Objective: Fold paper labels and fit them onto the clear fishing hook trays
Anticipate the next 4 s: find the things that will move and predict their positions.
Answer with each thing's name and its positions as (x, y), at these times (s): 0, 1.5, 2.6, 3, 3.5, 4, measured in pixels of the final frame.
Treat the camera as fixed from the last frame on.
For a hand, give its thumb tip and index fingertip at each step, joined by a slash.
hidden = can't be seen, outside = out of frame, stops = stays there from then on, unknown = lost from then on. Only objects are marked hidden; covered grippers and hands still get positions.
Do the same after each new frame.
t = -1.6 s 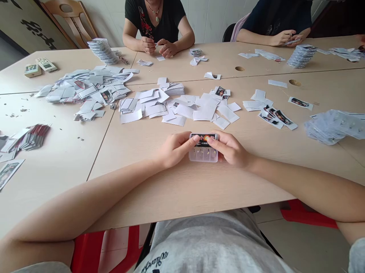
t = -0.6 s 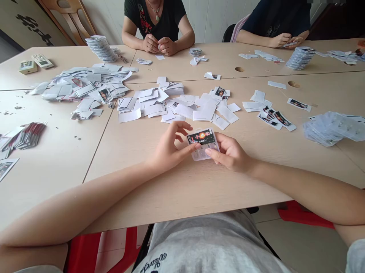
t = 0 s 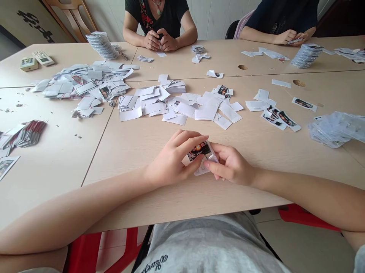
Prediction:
clear fishing hook tray: (202, 159) (202, 167) stops
black printed label: (198, 150) (198, 158) (194, 160) stops
left hand: (201, 156)/(212, 140) (188, 148)/(198, 152) (191, 153)/(200, 153) (190, 152)/(197, 151) stops
right hand: (204, 165)/(199, 158) (204, 164)/(203, 167) stops

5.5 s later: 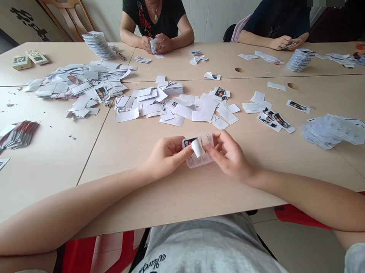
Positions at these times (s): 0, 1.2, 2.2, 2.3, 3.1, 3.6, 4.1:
clear fishing hook tray: (199, 152) (197, 148) (199, 144) (199, 144) (200, 145) (201, 146) (204, 145)
black printed label: (194, 145) (197, 143) (199, 139) (199, 139) (200, 139) (200, 140) (203, 137)
left hand: (197, 147)/(190, 157) (196, 150)/(182, 157) (193, 139)/(182, 151) (192, 139)/(183, 151) (195, 142)/(185, 153) (195, 142)/(186, 153) (197, 141)/(189, 150)
right hand: (207, 147)/(208, 142) (207, 144)/(212, 149) (209, 139)/(215, 146) (209, 138)/(215, 145) (208, 135)/(218, 145) (209, 136)/(222, 147) (204, 138)/(204, 137)

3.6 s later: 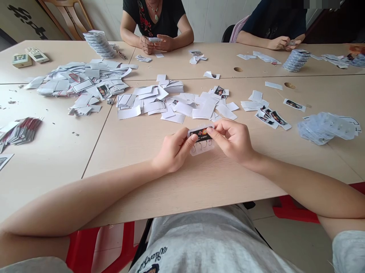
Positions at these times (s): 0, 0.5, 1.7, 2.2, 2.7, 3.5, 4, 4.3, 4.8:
clear fishing hook tray: (201, 140) (204, 139) (204, 146) (203, 151) (200, 146) hidden hidden hidden hidden
black printed label: (201, 134) (204, 132) (204, 137) (205, 144) (200, 139) hidden hidden hidden hidden
clear fishing hook tray: hidden hidden hidden hidden hidden hidden hidden (322, 120) (273, 113)
left hand: (196, 136)/(187, 147) (198, 135)/(190, 145) (200, 138)/(197, 140) (202, 141)/(199, 142) (194, 129)/(187, 140) (192, 131)/(192, 126) (194, 134)/(197, 133) (195, 135)/(196, 133) (195, 143)/(198, 137)
right hand: (209, 131)/(222, 141) (205, 132)/(205, 131) (207, 146)/(202, 153) (211, 138)/(221, 158) (210, 134)/(215, 155) (205, 79)/(205, 82) unknown

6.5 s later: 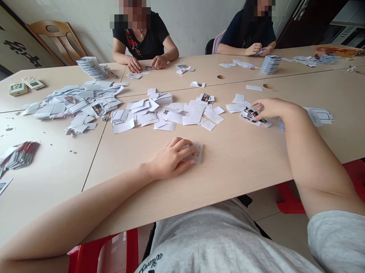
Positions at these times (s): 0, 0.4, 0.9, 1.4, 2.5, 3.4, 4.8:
clear fishing hook tray: (193, 152) (193, 154) (190, 159) stops
black printed label: (253, 113) (241, 104) (195, 141) (191, 134) (189, 142) (192, 135) (197, 127)
white label backing paper: (253, 114) (240, 106) (194, 144) (189, 136) (185, 143) (179, 137) (176, 128)
left hand: (191, 163)/(198, 153) (192, 164)/(199, 154) (191, 156)/(189, 155) (186, 143)/(184, 147) (184, 144)/(188, 145) (176, 136)/(178, 139) (167, 125)/(180, 126)
right hand: (254, 119)/(252, 107) (235, 106)/(238, 94) (198, 131)/(206, 133) (199, 142)/(198, 140) (197, 142)/(199, 143) (199, 132)/(200, 135) (204, 124)/(204, 127)

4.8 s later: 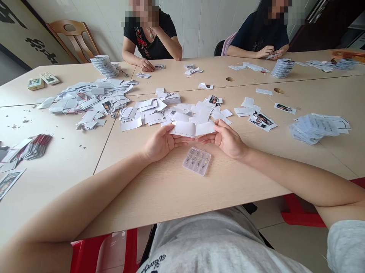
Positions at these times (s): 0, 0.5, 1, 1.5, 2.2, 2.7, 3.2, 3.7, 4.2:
black printed label: (205, 129) (205, 127) (205, 128) (205, 128) (205, 133) (200, 133) (198, 134) (197, 136) (197, 137)
white label backing paper: (183, 129) (182, 127) (181, 127) (182, 127) (202, 132) (197, 132) (194, 121) (190, 120) (188, 121)
left hand: (175, 125)/(188, 127) (173, 125)/(188, 129) (172, 125)/(187, 129) (172, 123)/(187, 128) (193, 149)/(195, 133) (188, 139)/(192, 136) (185, 133)/(186, 139) (183, 129)/(187, 135) (181, 128)/(185, 135)
right hand: (213, 127)/(212, 130) (213, 127)/(217, 131) (213, 127)/(216, 132) (213, 127)/(216, 132) (209, 131)/(197, 130) (207, 132)/(209, 138) (207, 133)/(209, 138) (205, 135)/(207, 140) (205, 137)/(206, 141)

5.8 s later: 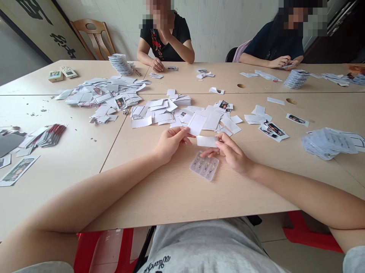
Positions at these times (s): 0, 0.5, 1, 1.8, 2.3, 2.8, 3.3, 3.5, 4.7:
clear fishing hook tray: (205, 165) (205, 165) (205, 165) (205, 165) (205, 165) (205, 165) (201, 153) (201, 152) (204, 151)
black printed label: (208, 141) (207, 142) (209, 137) (203, 171) (209, 178) (228, 131) (216, 142) (211, 147) (204, 144)
left hand: (190, 128)/(192, 137) (164, 113)/(165, 118) (201, 153)/(200, 158) (204, 196)/(203, 192) (205, 204)/(198, 202) (201, 171)/(207, 152) (202, 160)/(199, 141) (204, 158)/(198, 139) (196, 143)/(194, 147)
right hand: (216, 141)/(216, 146) (216, 140)/(217, 147) (217, 142)/(211, 139) (210, 170)/(203, 162) (211, 177)/(209, 177) (226, 129)/(224, 130) (215, 141)/(212, 140) (209, 144)/(206, 145) (213, 141)/(209, 143)

